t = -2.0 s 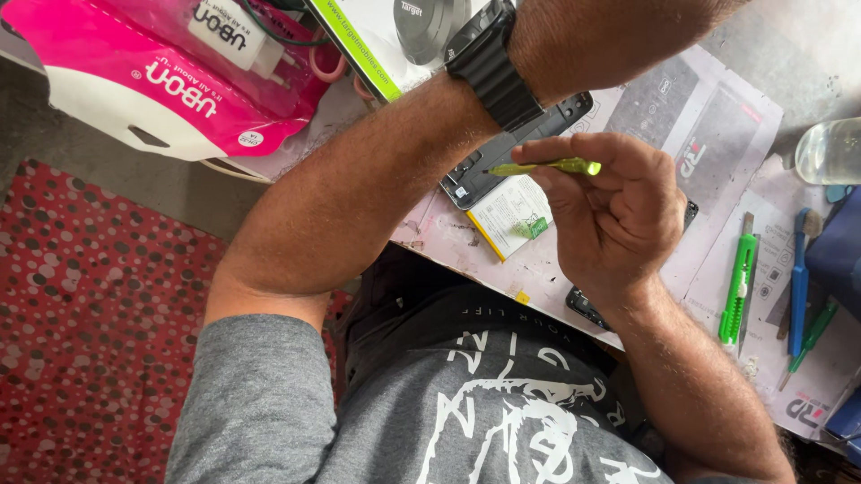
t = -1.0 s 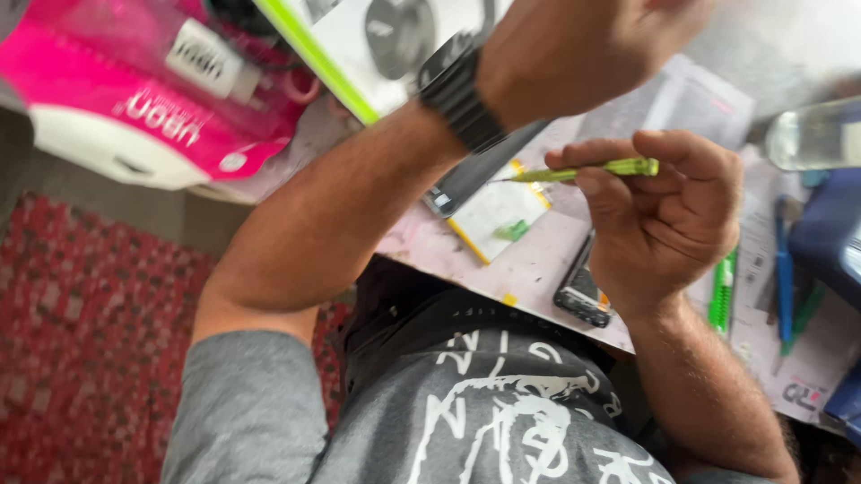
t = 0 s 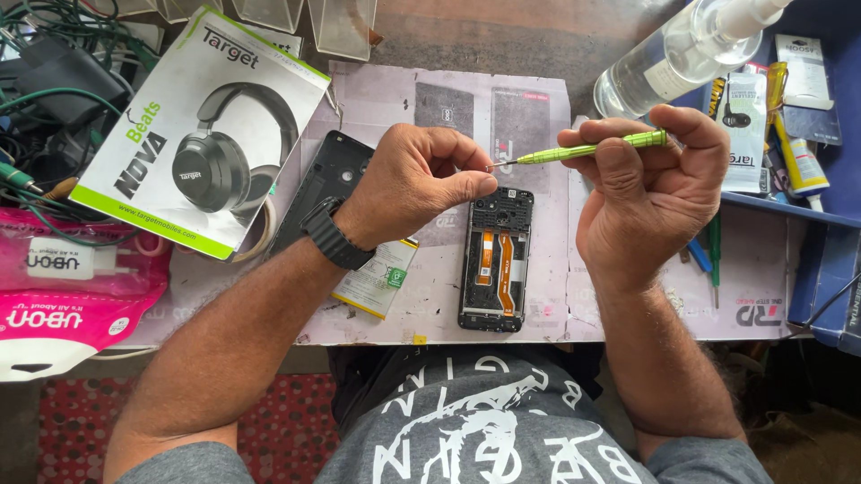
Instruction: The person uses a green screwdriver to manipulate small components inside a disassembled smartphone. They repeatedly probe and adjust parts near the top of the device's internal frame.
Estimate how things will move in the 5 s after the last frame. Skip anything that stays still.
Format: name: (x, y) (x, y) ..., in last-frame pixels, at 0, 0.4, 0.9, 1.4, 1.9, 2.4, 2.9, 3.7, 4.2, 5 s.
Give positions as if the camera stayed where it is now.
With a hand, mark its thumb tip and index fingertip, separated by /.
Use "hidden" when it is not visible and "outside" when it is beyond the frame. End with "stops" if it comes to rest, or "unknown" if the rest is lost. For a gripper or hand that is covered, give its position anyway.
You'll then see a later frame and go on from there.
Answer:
lime green precision screwdriver: (583, 151) (579, 161) (592, 176) (584, 173) (590, 176) (584, 195) (587, 185) (552, 183) (543, 190) (525, 192)
left hand: (490, 186)/(490, 173) (491, 184)/(489, 183) (495, 188)/(486, 187) (498, 192)/(488, 190) (494, 203)/(484, 168) (470, 228)/(477, 184) (470, 233)/(474, 191) stops
right hand: (619, 148)/(657, 118) (597, 161)/(651, 117) (594, 182)/(650, 142) (585, 175)/(640, 142) (584, 179)/(640, 143) (579, 197)/(623, 164) (582, 186)/(624, 150) (531, 188)/(566, 156) (516, 193)/(537, 160) (527, 198)/(515, 159)

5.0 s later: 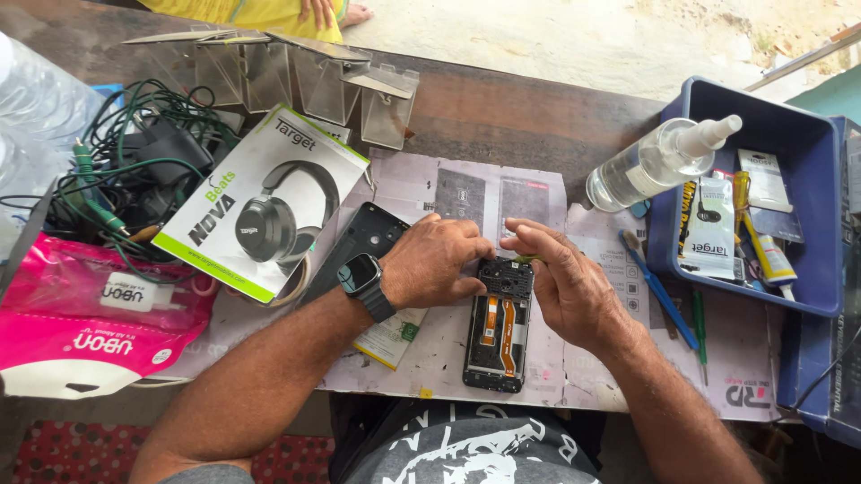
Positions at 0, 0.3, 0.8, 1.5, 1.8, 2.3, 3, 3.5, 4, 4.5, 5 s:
right hand: (531, 262)/(522, 229) (522, 262)/(525, 232) (522, 258)/(528, 226) (522, 259)/(522, 230) (523, 258)/(529, 227) (526, 258)/(527, 226) (523, 246)/(523, 221) (520, 245)/(524, 215) (517, 244)/(519, 216) (515, 246)/(520, 215) (516, 239)/(525, 206)

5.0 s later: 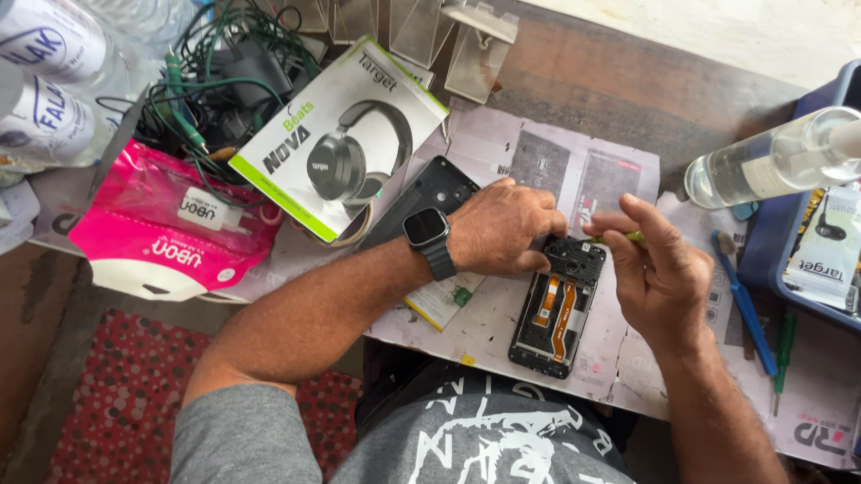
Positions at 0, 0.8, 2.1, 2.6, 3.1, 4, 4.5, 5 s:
lime green precision screwdriver: (622, 238) (624, 229) (413, 259) (416, 253) (493, 244) (677, 218) (675, 232) (664, 240)
right hand: (605, 231)/(626, 196) (613, 227)/(635, 193) (412, 256)/(404, 224) (408, 256)/(401, 224) (495, 243)/(514, 205) (689, 210)/(723, 170) (680, 234)/(724, 198) (667, 240)/(719, 202)

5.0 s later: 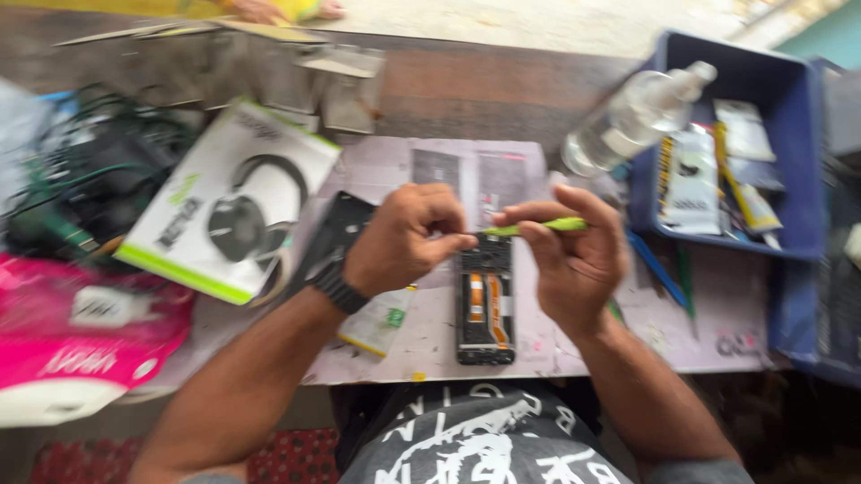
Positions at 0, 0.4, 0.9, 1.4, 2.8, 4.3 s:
lime green precision screwdriver: (529, 229) (531, 219) (527, 227) (528, 218) (549, 242) (530, 262)
left hand: (474, 243)/(458, 236) (478, 239)/(459, 233) (473, 246)/(455, 239) (476, 241)/(458, 234) (455, 268)/(464, 238) (454, 265)/(464, 237)
right hand: (532, 228)/(560, 186) (528, 226)/(553, 182) (527, 229)/(553, 187) (521, 222)/(558, 182) (542, 247)/(566, 208) (513, 273)/(534, 236)

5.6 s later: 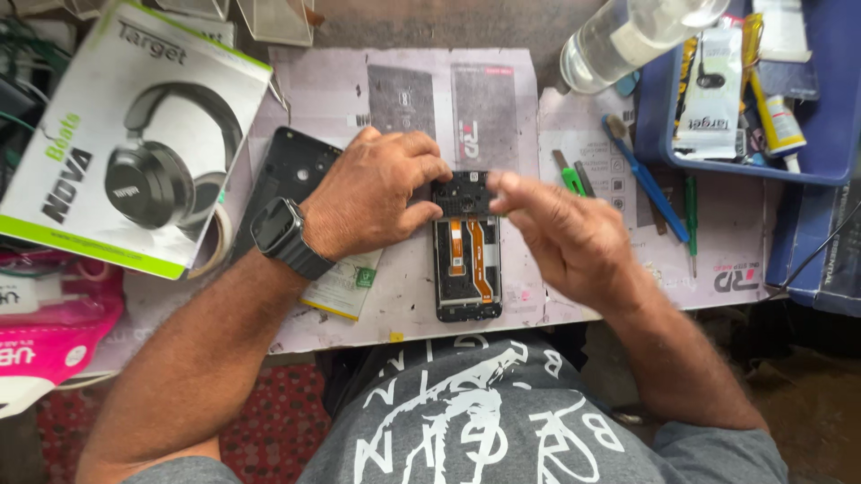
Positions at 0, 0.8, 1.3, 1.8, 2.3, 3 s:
lime green precision screwdriver: (506, 202) hidden hidden (518, 212) (525, 219) (520, 214)

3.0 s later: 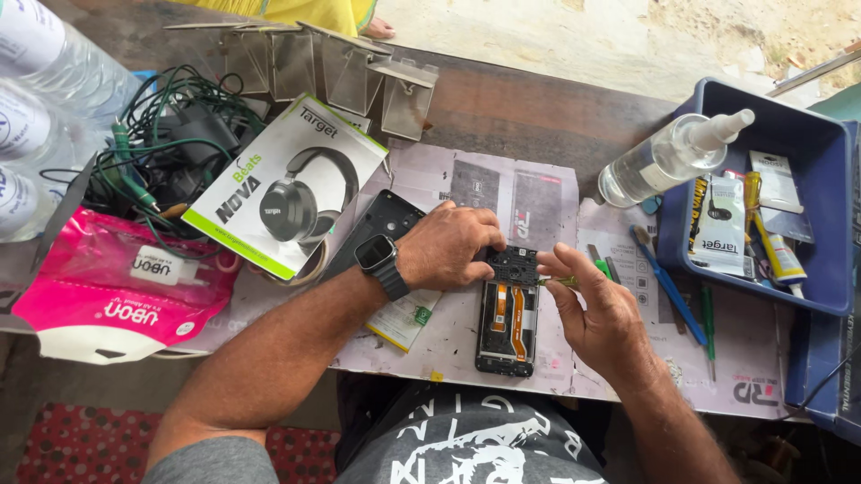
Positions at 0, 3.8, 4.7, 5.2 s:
lime green precision screwdriver: (562, 281) (437, 268) (567, 225) (563, 238)
left hand: (490, 276)/(499, 251) (435, 162)/(441, 150) (490, 250)/(493, 240) (497, 250)/(492, 244)
right hand: (547, 286)/(558, 250) (436, 269)/(448, 235) (566, 225)/(593, 195) (558, 238)/(588, 206)

